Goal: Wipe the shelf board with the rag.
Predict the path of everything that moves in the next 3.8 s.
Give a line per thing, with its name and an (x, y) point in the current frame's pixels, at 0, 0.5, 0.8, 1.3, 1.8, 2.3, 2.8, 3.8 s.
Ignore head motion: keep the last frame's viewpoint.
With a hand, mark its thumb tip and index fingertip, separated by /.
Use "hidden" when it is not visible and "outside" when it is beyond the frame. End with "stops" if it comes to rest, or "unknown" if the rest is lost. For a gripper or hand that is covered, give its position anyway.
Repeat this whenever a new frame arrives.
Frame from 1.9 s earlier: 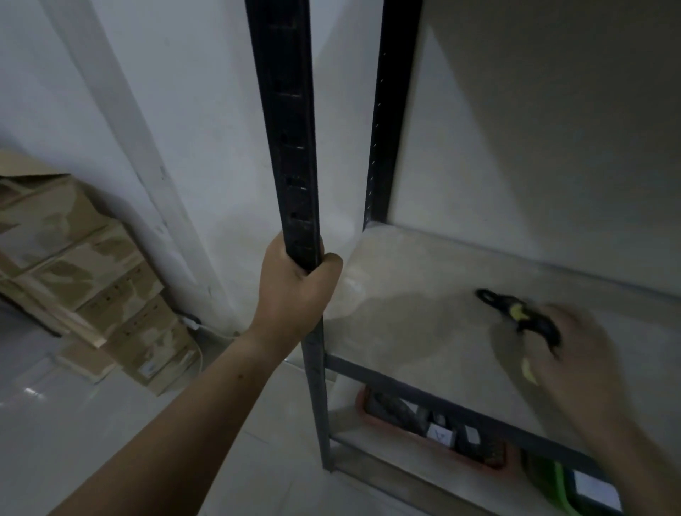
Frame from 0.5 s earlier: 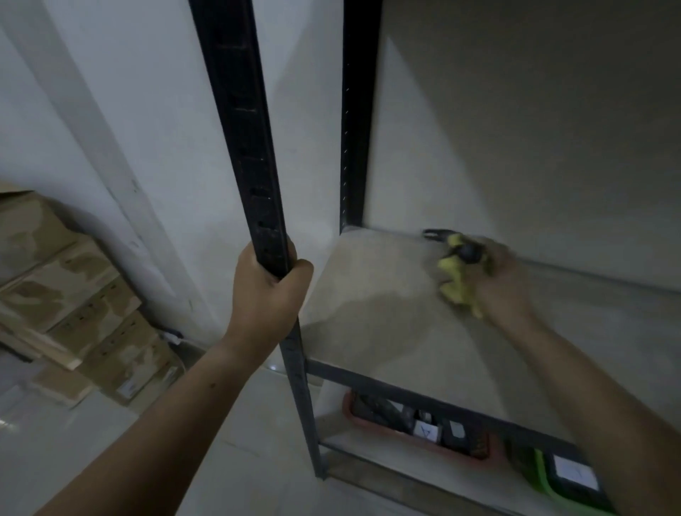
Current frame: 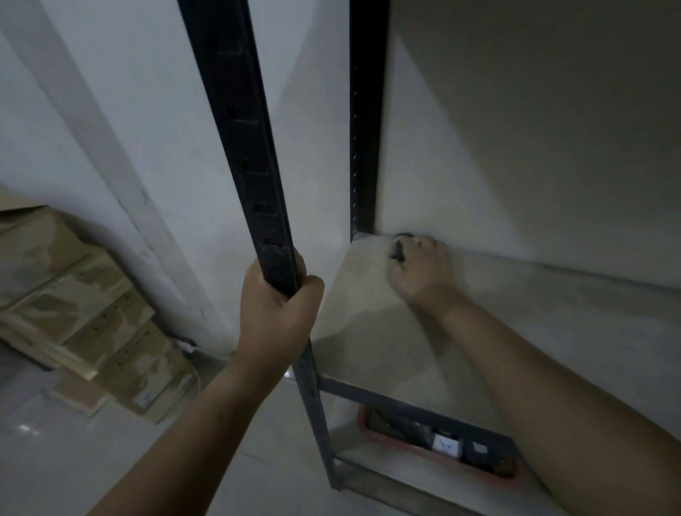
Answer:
yellow rag with dark trim: (402, 252) (463, 268) (562, 306) (529, 319) (398, 346) (504, 335) (394, 315) (349, 251)
right hand: (395, 261)/(401, 250) (463, 280)/(452, 255) (553, 317)/(568, 302) (530, 342)/(522, 307) (404, 368)/(393, 332) (503, 352)/(511, 331) (400, 330)/(387, 308) (349, 261)/(350, 247)

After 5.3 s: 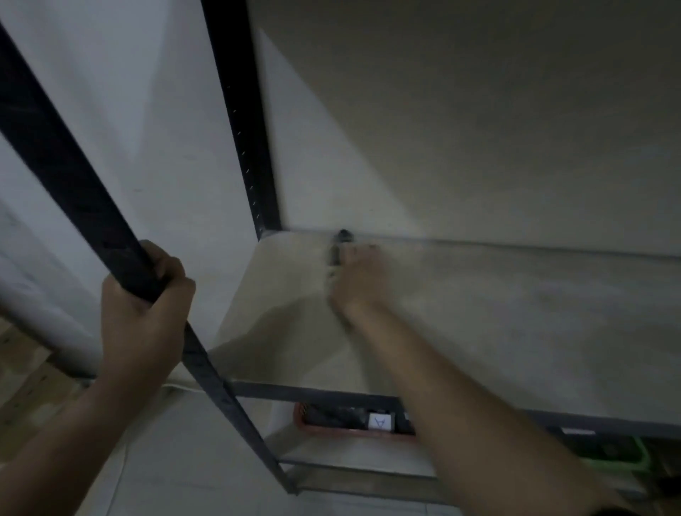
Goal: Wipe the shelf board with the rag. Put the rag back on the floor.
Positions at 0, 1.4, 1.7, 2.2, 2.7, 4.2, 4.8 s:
yellow rag with dark trim: (339, 259) (319, 360) (392, 430) outside outside outside outside
left hand: (185, 284)/(166, 285) (206, 297)/(173, 286) (469, 479)/(411, 414) outside outside outside outside
right hand: (341, 278)/(340, 266) (318, 337)/(303, 318) (415, 398)/(405, 384) outside outside outside outside

